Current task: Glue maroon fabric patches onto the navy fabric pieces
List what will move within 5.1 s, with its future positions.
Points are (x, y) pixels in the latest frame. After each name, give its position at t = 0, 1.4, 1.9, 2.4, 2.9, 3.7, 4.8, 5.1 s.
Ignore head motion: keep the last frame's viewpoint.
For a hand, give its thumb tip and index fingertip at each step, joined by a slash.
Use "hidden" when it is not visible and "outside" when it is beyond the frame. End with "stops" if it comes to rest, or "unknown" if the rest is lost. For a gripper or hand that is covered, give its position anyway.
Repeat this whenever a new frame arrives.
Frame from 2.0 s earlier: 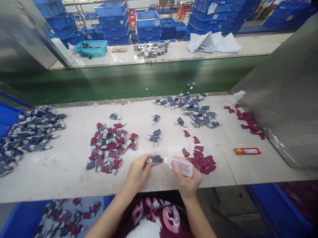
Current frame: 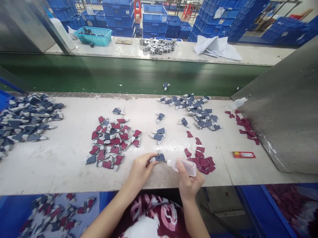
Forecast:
clear glue bottle: (185, 167) (179, 147) stops
navy and white fabric piece: (159, 158) (157, 157) (157, 157) (157, 157) (160, 156) (160, 157) (167, 160) (168, 161)
navy and white fabric piece: (166, 86) (148, 81) (150, 91) (161, 113) stops
maroon fabric patch: (198, 141) (198, 141) (196, 141) (193, 142) (197, 151) (189, 152) (169, 163) (169, 163)
left hand: (155, 160)/(158, 156) (152, 87)/(148, 81) (148, 94)/(152, 92) (153, 152)/(153, 145) (159, 159)/(158, 155) (159, 161)/(159, 154) (166, 166)/(164, 157) (168, 168)/(165, 159)
right hand: (178, 161)/(176, 161) (183, 151)/(191, 142) (198, 141)/(195, 143) (194, 144)/(190, 142) (198, 155)/(194, 149) (190, 153)/(189, 151) (173, 166)/(171, 164) (172, 166)/(171, 165)

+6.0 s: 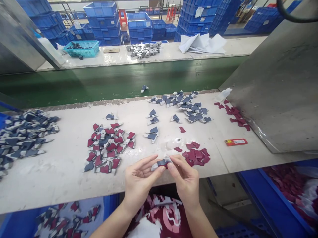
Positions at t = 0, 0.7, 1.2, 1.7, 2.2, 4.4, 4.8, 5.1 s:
navy and white fabric piece: (162, 163) (160, 159) (156, 155) (156, 155) (162, 153) (138, 142) (135, 141) (133, 140)
navy and white fabric piece: (144, 89) (144, 89) (144, 89) (136, 91) (130, 93) (148, 113) stops
maroon fabric patch: (164, 167) (163, 161) (158, 158) (158, 159) (165, 155) hidden hidden hidden
blue plastic bin with white liner: (60, 221) (60, 221) (60, 221) hidden hidden outside outside outside
left hand: (165, 169)/(159, 157) (161, 165)/(159, 157) (151, 165)/(152, 144) unknown
right hand: (168, 164)/(163, 159) (164, 159)/(161, 155) (160, 154)/(158, 151) (163, 155)/(159, 146) (169, 150)/(163, 144) (137, 142)/(138, 137) (135, 142)/(139, 136) (133, 139)/(136, 134)

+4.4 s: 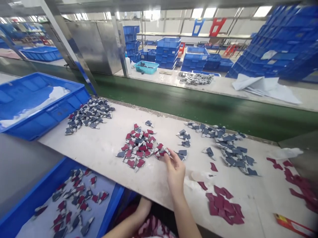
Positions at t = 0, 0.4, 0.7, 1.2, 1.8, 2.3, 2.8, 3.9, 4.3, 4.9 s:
clear glue bottle: (195, 176) (195, 176) (195, 176) (195, 176) (195, 176) (195, 176) (195, 176) (192, 189) (192, 189) (193, 191)
navy and white fabric piece: (181, 157) (181, 157) (181, 157) (181, 157) (181, 157) (181, 157) (170, 160) (169, 168) stops
pile of maroon-patched navy pieces: (141, 146) (141, 146) (141, 146) (138, 145) (95, 170) (114, 176) stops
blue plastic bin with white liner: (65, 205) outside outside (113, 177) stops
left hand: (154, 188)/(154, 185) (126, 192)/(129, 183) (133, 198)/(135, 187) (154, 128)/(156, 128) (98, 156)/(106, 156) (144, 147)/(149, 149) (169, 158)/(169, 159) (165, 168)/(166, 166) stops
right hand: (167, 152)/(167, 147) (165, 150)/(168, 146) (163, 147)/(165, 144) (137, 157)/(158, 138) (85, 195)/(101, 163) (138, 191)/(137, 182) (185, 174)/(188, 164) (185, 178)/(186, 175) (185, 177)/(186, 174) (188, 181)/(188, 178)

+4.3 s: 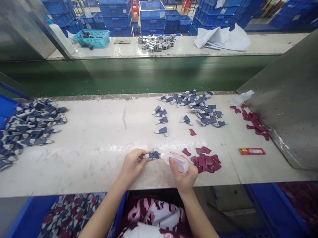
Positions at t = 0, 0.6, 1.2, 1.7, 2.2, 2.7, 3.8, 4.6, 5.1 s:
clear glue bottle: (178, 163) (180, 165) (181, 164) (174, 163) (173, 162) (173, 161) (170, 146) (161, 146) (161, 146)
navy and white fabric piece: (153, 155) (153, 155) (153, 155) (152, 155) (152, 155) (152, 155) (148, 152) (152, 158) (159, 160)
maroon fabric patch: (186, 152) (186, 152) (186, 152) (186, 152) (186, 152) (186, 152) hidden (185, 148) (170, 162)
left hand: (149, 158)/(150, 154) (149, 158)/(150, 154) (149, 157)/(150, 154) (150, 158)/(150, 155) (151, 157)/(150, 155) (150, 157)/(150, 156) (145, 153)/(145, 151) (149, 159)/(148, 155) (158, 165)/(155, 158)
right hand: (169, 158)/(169, 154) (173, 160)/(172, 158) (173, 159)/(172, 157) (167, 159)/(166, 156) (165, 158)/(164, 155) (166, 158)/(164, 155) (165, 150)/(174, 143) (191, 152)/(183, 151) (171, 164)/(170, 162)

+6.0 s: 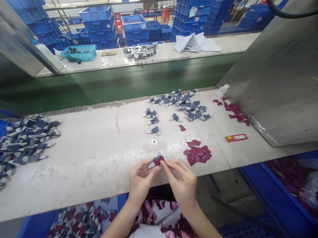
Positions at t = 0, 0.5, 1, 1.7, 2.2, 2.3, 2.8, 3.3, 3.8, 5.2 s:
clear glue bottle: (153, 144) (153, 144) (153, 144) (153, 144) (153, 144) (153, 144) (153, 144) (153, 144) (153, 144) (176, 159)
navy and white fabric piece: (158, 159) (160, 164) (160, 163) (156, 160) (158, 159) (154, 162) (150, 165) (145, 162) (106, 140) (106, 130)
navy and white fabric piece: (155, 130) (155, 130) (155, 130) (155, 130) (155, 130) (155, 130) (155, 130) (155, 130) (155, 130) (152, 155)
maroon fabric patch: (159, 161) (162, 167) hidden hidden (157, 163) (156, 161) (153, 164) (147, 161) (108, 139) (106, 129)
left hand: (161, 166)/(156, 160) (163, 167)/(158, 161) (162, 167)/(156, 154) (159, 165)/(154, 156) (155, 168)/(156, 157) (154, 168)/(154, 156) (155, 170)/(156, 161) (147, 165)/(147, 158) (110, 140)/(108, 139) (150, 158)/(152, 154)
right hand: (164, 163)/(160, 161) (164, 165)/(160, 162) (165, 162)/(159, 161) (161, 159)/(156, 158) (159, 162)/(155, 159) (158, 164)/(159, 154) (160, 166)/(156, 167) (158, 164)/(158, 158) (145, 159)/(142, 148) (166, 154)/(168, 154)

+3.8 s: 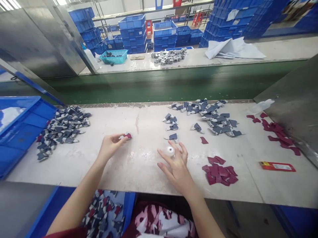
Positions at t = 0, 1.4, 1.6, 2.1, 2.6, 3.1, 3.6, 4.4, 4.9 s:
clear glue bottle: (170, 153) (194, 171) (192, 170) (193, 169) (196, 173) (192, 172) (188, 169) (193, 172) (193, 157)
navy and white fabric piece: (126, 137) (127, 127) stops
navy and white fabric piece: (173, 137) (167, 161) stops
maroon fabric patch: (128, 136) (127, 126) stops
left hand: (129, 137)/(127, 135) (164, 163)/(166, 160) stops
right hand: (160, 163)/(158, 152) (183, 164)/(184, 164) (182, 164)/(182, 163) (183, 163)/(183, 163) (186, 165)/(186, 166) (182, 165)/(182, 165) (178, 163)/(178, 162) (183, 165)/(182, 166) (187, 160)/(200, 158)

